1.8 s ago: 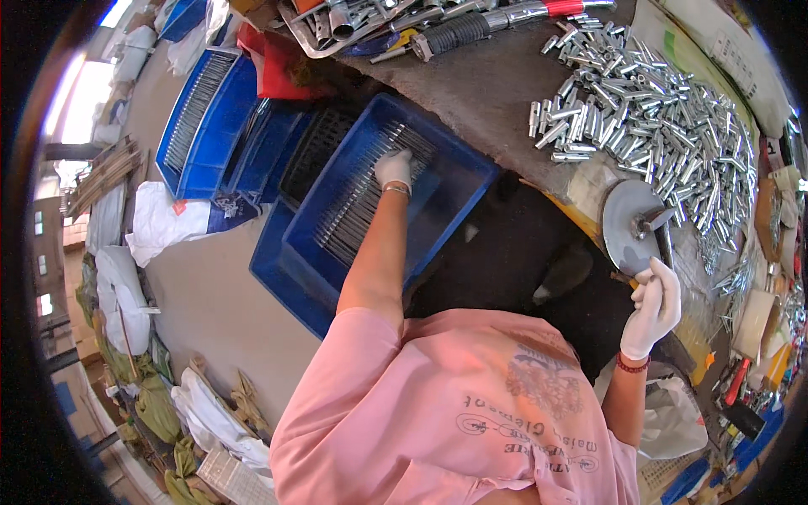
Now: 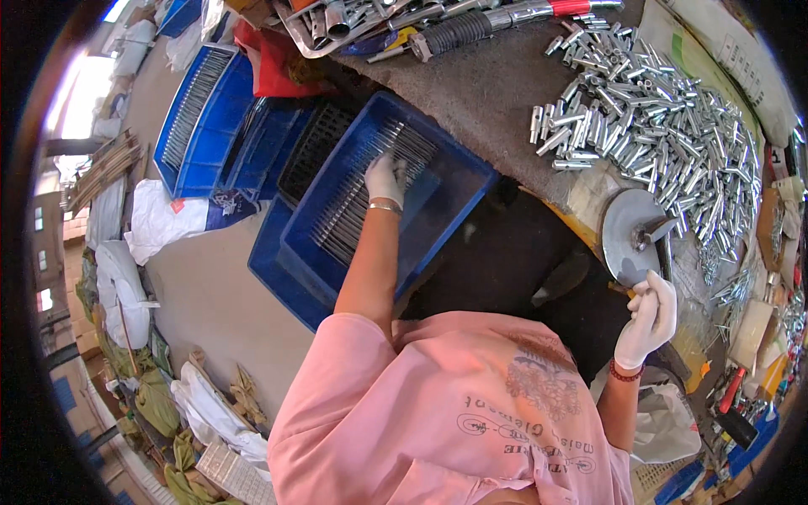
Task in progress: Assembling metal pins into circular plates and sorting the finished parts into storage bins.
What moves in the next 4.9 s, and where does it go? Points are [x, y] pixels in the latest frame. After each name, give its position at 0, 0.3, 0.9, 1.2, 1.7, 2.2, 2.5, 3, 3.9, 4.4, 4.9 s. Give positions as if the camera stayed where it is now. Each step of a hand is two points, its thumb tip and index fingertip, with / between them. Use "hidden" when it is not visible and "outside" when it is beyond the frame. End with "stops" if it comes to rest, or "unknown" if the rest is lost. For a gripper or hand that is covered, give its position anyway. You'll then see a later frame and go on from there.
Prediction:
left hand: [396, 148]/[399, 144] [407, 159]/[403, 161] [412, 149]/[409, 148] [415, 146]/[415, 146] [382, 103]/[384, 104] [572, 103]/[570, 66] [566, 97]/[563, 64] [590, 166]/[590, 114] [586, 166]/[589, 114] [550, 113]/[566, 95] [560, 142]/[562, 133]
right hand: [652, 291]/[649, 275] [653, 293]/[650, 276] [652, 293]/[650, 275] [651, 295]/[648, 277] [656, 298]/[646, 279] [595, 363]/[579, 370] [532, 271]/[533, 268] [295, 100]/[293, 79] [334, 142]/[335, 125] [561, 236]/[569, 228] [616, 342]/[614, 315]

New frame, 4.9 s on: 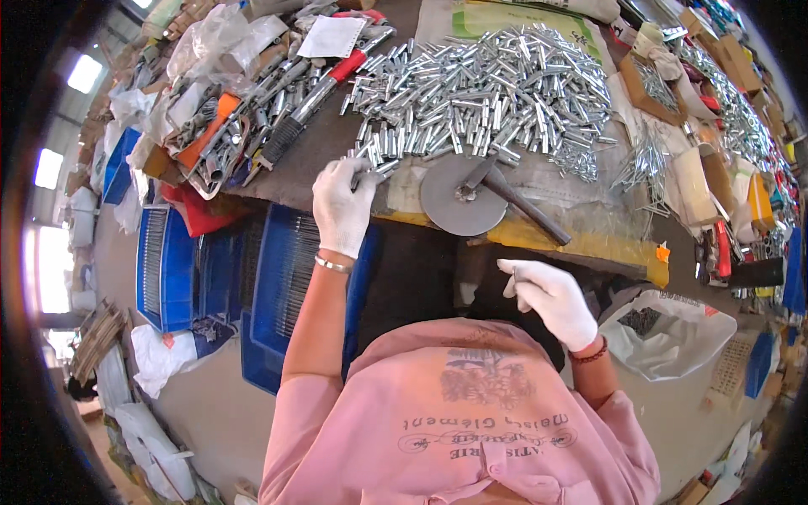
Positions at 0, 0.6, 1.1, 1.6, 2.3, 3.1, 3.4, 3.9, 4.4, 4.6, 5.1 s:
hammer with dark handle: [513, 198] [513, 198] [513, 198] [513, 198] [513, 198] [513, 198] [513, 198] [513, 198] [501, 205] [488, 206] [497, 192]
short chrome metal sleeve: [361, 175] [406, 191] [437, 210] [436, 204] [447, 215] stops
thin flat metal rod: [514, 279] [489, 244] [467, 215] [465, 208] [462, 215] [486, 216] [457, 216] [469, 217] [480, 219] [472, 219] [466, 237]
left hand: [367, 171]/[363, 165] [410, 198]/[415, 176] [442, 214]/[443, 204] [442, 209]/[443, 200] [439, 220]/[443, 213] [437, 220]/[445, 211] [438, 219]/[442, 213] [443, 218]/[443, 212] [441, 222]/[443, 212] stops
right hand: [518, 286]/[502, 266] [494, 220]/[494, 220] [490, 220]/[488, 220] [489, 216]/[486, 214] [480, 224]/[473, 220] [541, 179]/[541, 180] [471, 213]/[471, 211] [465, 219]/[465, 215] [523, 234]/[501, 205] [510, 234]/[492, 204] [484, 257]/[486, 250]

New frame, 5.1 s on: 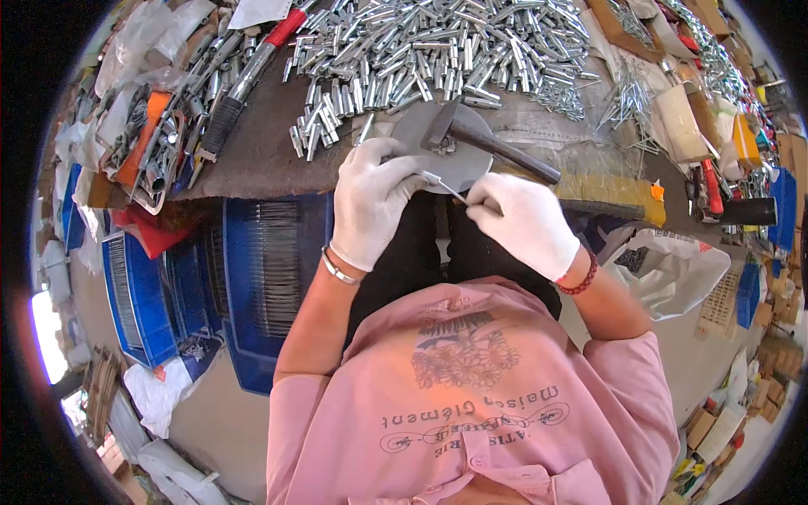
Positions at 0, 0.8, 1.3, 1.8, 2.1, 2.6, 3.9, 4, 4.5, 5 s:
short chrome metal sleeve: [427, 175] [285, 217] hidden hidden hidden hidden hidden hidden hidden hidden
thin flat metal rod: [453, 193] [325, 238] hidden hidden hidden hidden hidden hidden hidden hidden
short chrome metal sleeve: hidden hidden hidden hidden hidden [372, 162] [412, 171] stops
thin flat metal rod: hidden hidden hidden hidden hidden [641, 147] [447, 169] [446, 169] [446, 173] [460, 169]
left hand: [416, 181]/[418, 163] [299, 225]/[280, 216] [267, 229]/[256, 232] [224, 207]/[222, 210] [315, 152]/[302, 145] [373, 169]/[367, 158] [419, 179]/[420, 168] [418, 179]/[419, 168] [411, 184]/[411, 175] [414, 184]/[412, 173]
right hand: [476, 212]/[477, 204] [507, 171]/[488, 139] [509, 168]/[488, 140] [498, 177]/[477, 158] [473, 195]/[455, 178] [647, 161]/[645, 157] [470, 171]/[467, 169] [468, 172]/[464, 168] [485, 166]/[482, 158] [574, 124]/[570, 120]

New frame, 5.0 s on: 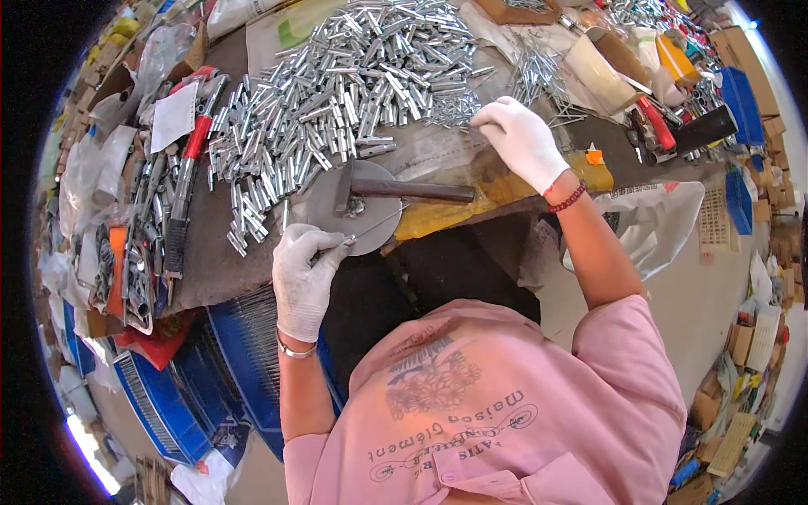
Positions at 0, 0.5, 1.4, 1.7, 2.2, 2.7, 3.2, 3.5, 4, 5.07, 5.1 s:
hammer with dark handle: [401, 191] [401, 191] [401, 191] [394, 184] [379, 213] [384, 186] stops
short chrome metal sleeve: [341, 244] [341, 243] [340, 244] [348, 240] [344, 239] [350, 238] [327, 250] [264, 298] hidden hidden hidden
thin flat metal rod: [381, 221] [382, 221] [356, 238] [388, 220] [373, 228] [380, 247] [361, 276] [308, 307] hidden hidden hidden
left hand: [346, 250]/[339, 241] [345, 251]/[339, 244] [350, 246]/[344, 238] [350, 244]/[344, 237] [348, 246]/[343, 237] [342, 246]/[336, 233] [343, 270]/[316, 244] [279, 307]/[263, 297] [255, 316]/[247, 319] [246, 255]/[227, 237] [246, 254]/[229, 237]
right hand: [485, 126]/[480, 124] [476, 134]/[473, 134] [376, 235]/[365, 231] [419, 193]/[394, 169] [418, 234]/[381, 209] [409, 258]/[409, 250] [387, 299]/[376, 283] [417, 213]/[394, 191] [420, 206]/[399, 197] [452, 208]/[444, 197] [474, 189]/[468, 179]

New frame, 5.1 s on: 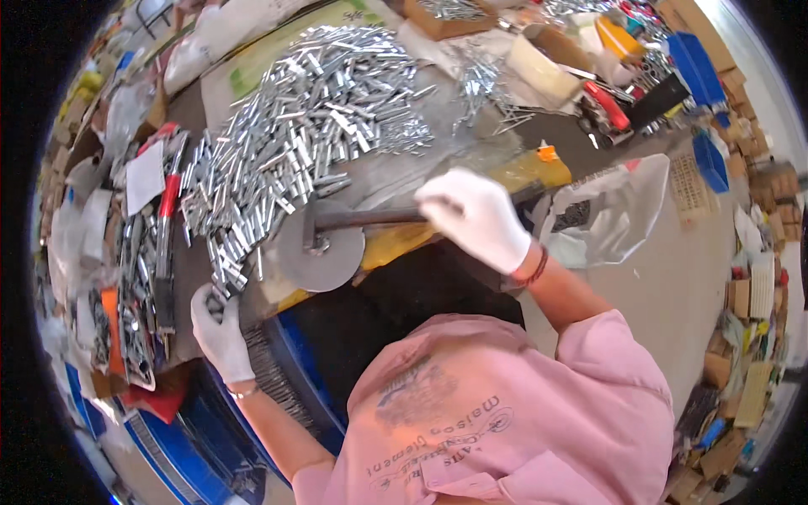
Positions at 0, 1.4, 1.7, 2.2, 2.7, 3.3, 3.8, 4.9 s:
hammer with dark handle: [366, 217] [366, 217] [366, 217] [366, 217] [366, 217] [366, 217] [366, 217] [340, 205]
short chrome metal sleeve: [218, 295] [311, 261] [316, 272] [318, 266] [319, 271] [319, 273] [322, 268] hidden
thin flat metal rod: hidden [344, 243] [348, 253] [341, 250] [341, 255] [350, 248] [329, 265] hidden
left hand: [230, 298]/[212, 283] [318, 263]/[314, 257] [323, 276]/[317, 263] [315, 270]/[313, 264] [318, 282]/[315, 271] [320, 280]/[315, 271] [322, 277]/[319, 269] [311, 279]/[318, 270]
right hand: [434, 205]/[427, 196] [376, 227]/[371, 229] [380, 238]/[374, 240] [371, 233]/[365, 235] [366, 236]/[351, 234] [436, 145]/[440, 143] [328, 247]/[287, 241] [366, 224]/[339, 202]

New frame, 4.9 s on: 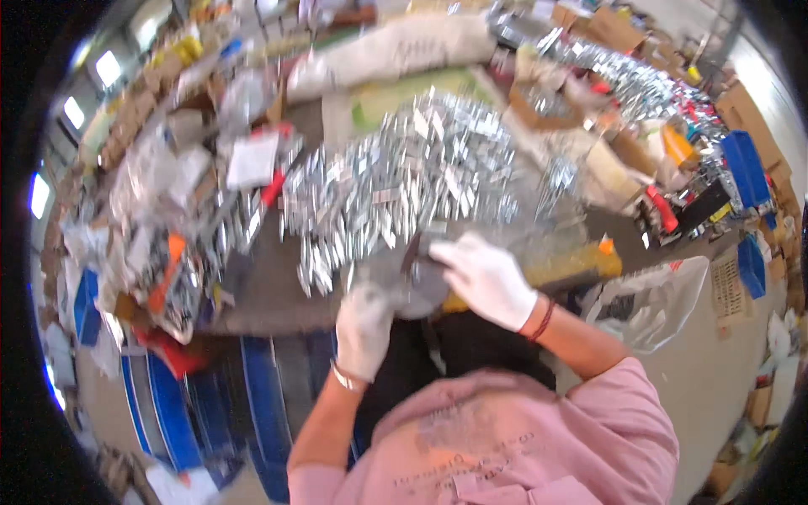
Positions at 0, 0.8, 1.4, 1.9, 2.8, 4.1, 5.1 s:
hammer with dark handle: [434, 254] [434, 262] [457, 259] stops
short chrome metal sleeve: hidden [400, 307] [394, 307] [295, 373] hidden hidden hidden
thin flat metal rod: hidden [427, 300] [418, 335] [324, 380] hidden hidden hidden
short chrome metal sleeve: hidden hidden hidden hidden hidden [419, 291] [392, 298]
thin flat metal rod: hidden hidden hidden hidden hidden [459, 265] [421, 292]
left hand: [387, 307]/[397, 301] [399, 312]/[398, 303] [400, 328]/[376, 300] [299, 373]/[288, 371] [237, 331]/[226, 332] [405, 302]/[421, 288] [393, 303]/[393, 295]
right hand: [451, 275]/[435, 251] [447, 288]/[439, 271] [426, 354]/[425, 344] [464, 284]/[448, 265] [455, 298]/[443, 289] [459, 275]/[452, 263] [449, 285]/[446, 287]

